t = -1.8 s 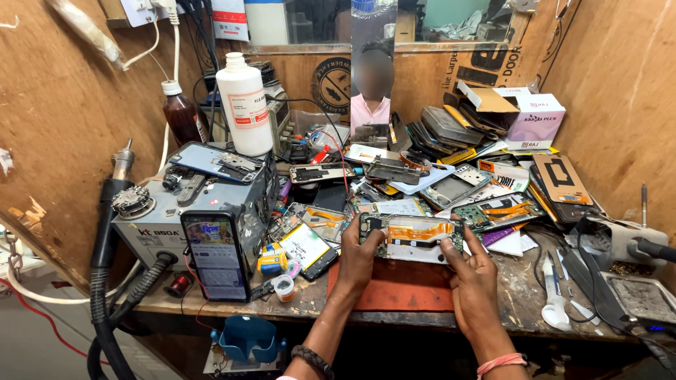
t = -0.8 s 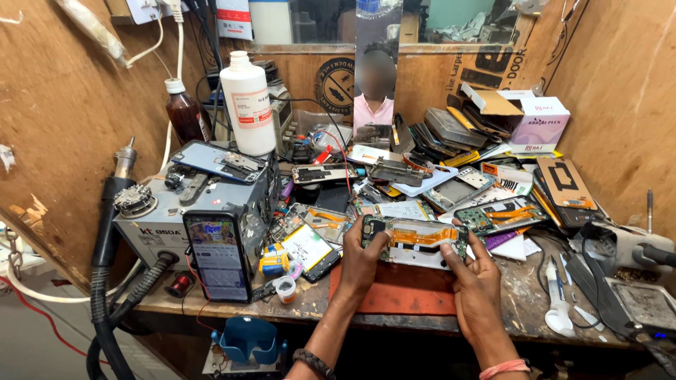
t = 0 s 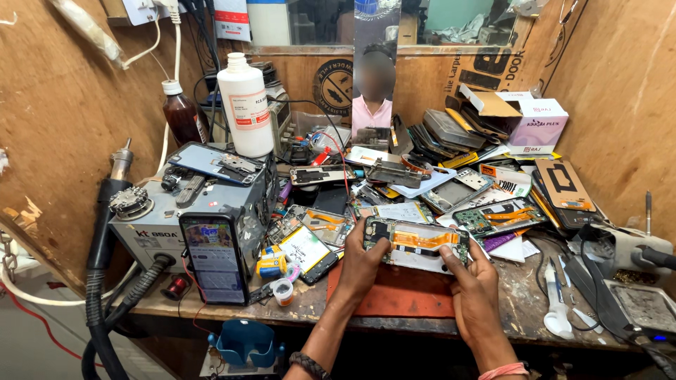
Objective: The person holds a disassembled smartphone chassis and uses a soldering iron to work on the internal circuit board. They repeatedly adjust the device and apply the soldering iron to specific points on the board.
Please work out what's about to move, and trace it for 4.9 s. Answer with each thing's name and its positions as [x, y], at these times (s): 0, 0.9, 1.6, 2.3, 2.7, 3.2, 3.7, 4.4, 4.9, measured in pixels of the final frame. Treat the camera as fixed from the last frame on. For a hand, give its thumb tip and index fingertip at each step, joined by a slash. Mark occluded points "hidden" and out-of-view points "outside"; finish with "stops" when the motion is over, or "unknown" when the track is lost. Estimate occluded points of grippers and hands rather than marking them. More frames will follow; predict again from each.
right hand: [443, 253]/[455, 234] [435, 257]/[453, 228] [432, 259]/[448, 226] [437, 258]/[451, 230] [441, 257]/[455, 231] [442, 255]/[470, 235] [438, 257]/[454, 229] stops

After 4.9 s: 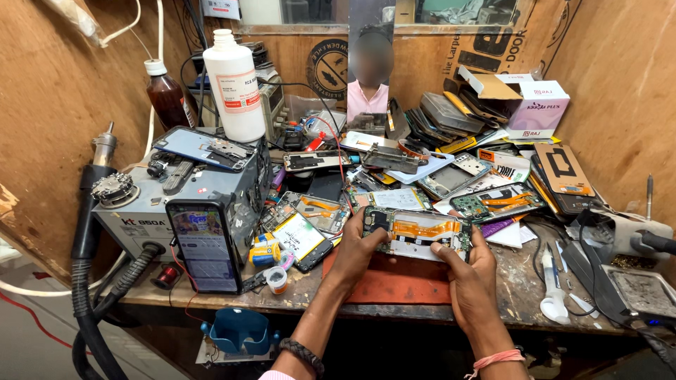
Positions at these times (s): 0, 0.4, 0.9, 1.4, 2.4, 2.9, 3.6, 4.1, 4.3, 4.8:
disassembled smartphone chassis with orange flex cables: [417, 234] [418, 237] [418, 235] [417, 234] [417, 235] [414, 236] [419, 246] [414, 253] stops
left hand: [389, 234]/[392, 216] [393, 233]/[391, 216] [392, 233]/[391, 215] [391, 232]/[391, 217] [392, 233]/[391, 217] [395, 224]/[390, 217] [392, 224]/[396, 221] [397, 224]/[390, 227] [399, 228]/[391, 228] [403, 230]/[392, 228]
right hand: [434, 247]/[449, 214] [436, 247]/[450, 214] [437, 244]/[451, 216] [442, 248]/[469, 220] [444, 246]/[467, 222] [463, 236]/[451, 217] [452, 231]/[445, 226] [443, 236]/[437, 233] [444, 233]/[437, 230] [438, 236]/[436, 237]

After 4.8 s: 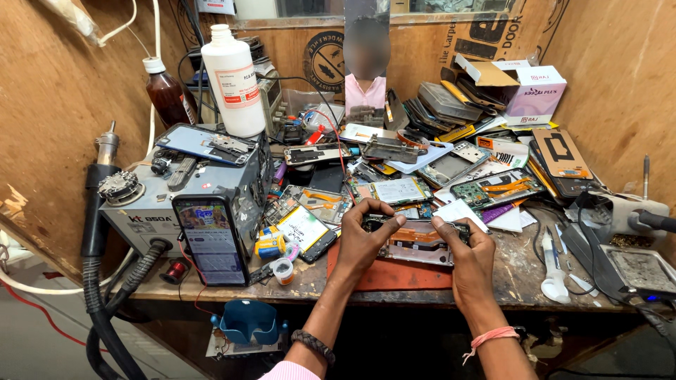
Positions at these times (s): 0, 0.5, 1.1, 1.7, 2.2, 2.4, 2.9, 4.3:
right hand: [438, 222]/[436, 223] [441, 218]/[437, 223] [442, 222]/[440, 228] [429, 221]/[432, 229] stops

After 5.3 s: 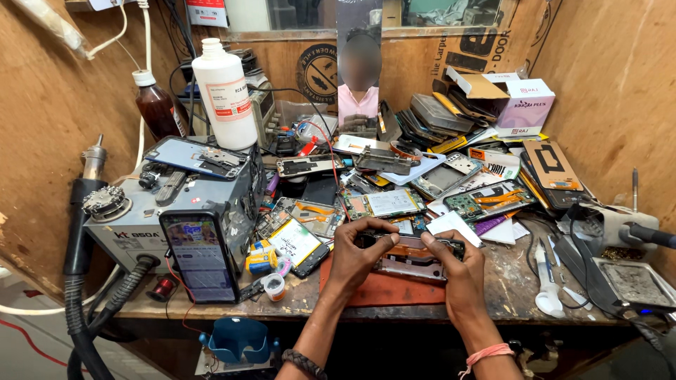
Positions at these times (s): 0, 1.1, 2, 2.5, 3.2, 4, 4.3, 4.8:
left hand: [397, 237]/[396, 232] [399, 232]/[393, 231] [400, 234]/[396, 230] [400, 235]/[395, 231] [396, 236]/[397, 222] [409, 240]/[412, 233] [411, 239]/[410, 231] [409, 234]/[410, 227]
right hand: [428, 239]/[427, 245] [444, 236]/[427, 233] [453, 234]/[427, 233] [438, 240]/[430, 238] [450, 238]/[433, 231] [436, 237]/[427, 233] [434, 236]/[427, 233] [437, 231]/[429, 230]

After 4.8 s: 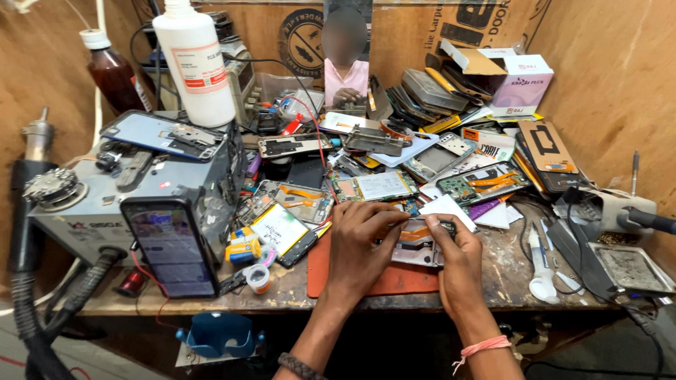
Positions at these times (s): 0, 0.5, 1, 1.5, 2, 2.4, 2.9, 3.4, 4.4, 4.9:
left hand: [404, 224]/[405, 216] [402, 225]/[405, 214] [404, 224]/[402, 210] [404, 225]/[406, 217] [400, 225]/[391, 200] [369, 215]/[378, 205] [384, 224]/[391, 216] [383, 225]/[391, 218] [392, 229]/[393, 217] [377, 224]/[389, 203]
right hand: [432, 220]/[424, 218] [435, 221]/[425, 221] [433, 220]/[424, 220] [454, 217]/[427, 219] [436, 221]/[427, 220] [439, 220]/[431, 219] [430, 219]/[426, 222] [430, 220]/[428, 227] [419, 227]/[422, 228] [419, 226]/[423, 229]

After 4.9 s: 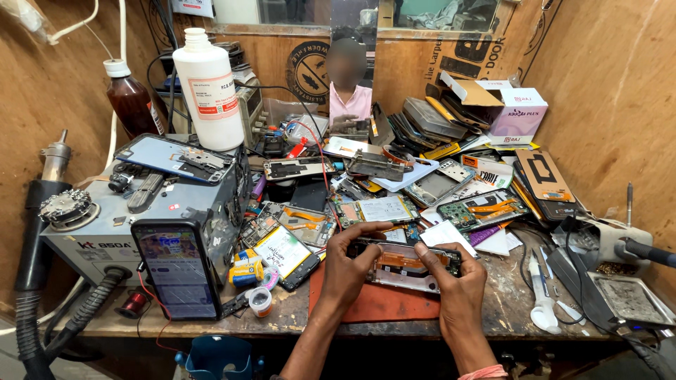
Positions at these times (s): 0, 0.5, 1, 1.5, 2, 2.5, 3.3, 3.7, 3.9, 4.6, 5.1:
left hand: [378, 248]/[390, 227] [383, 248]/[392, 240] [383, 249]/[392, 244] [384, 249]/[393, 243] [393, 241]/[391, 236] [400, 244]/[394, 235] [397, 253]/[400, 238] [396, 253]/[400, 239] [395, 252]/[399, 241] [396, 249]/[395, 237] [393, 247]/[393, 239]
right hand: [420, 251]/[423, 254] [421, 249]/[423, 251] [420, 248]/[424, 252] [418, 247]/[425, 251] [418, 248]/[423, 250] [421, 249]/[423, 252] [433, 249]/[428, 251] [437, 246]/[431, 248] [433, 245]/[428, 249] [441, 245]/[434, 252] [435, 246]/[430, 252]

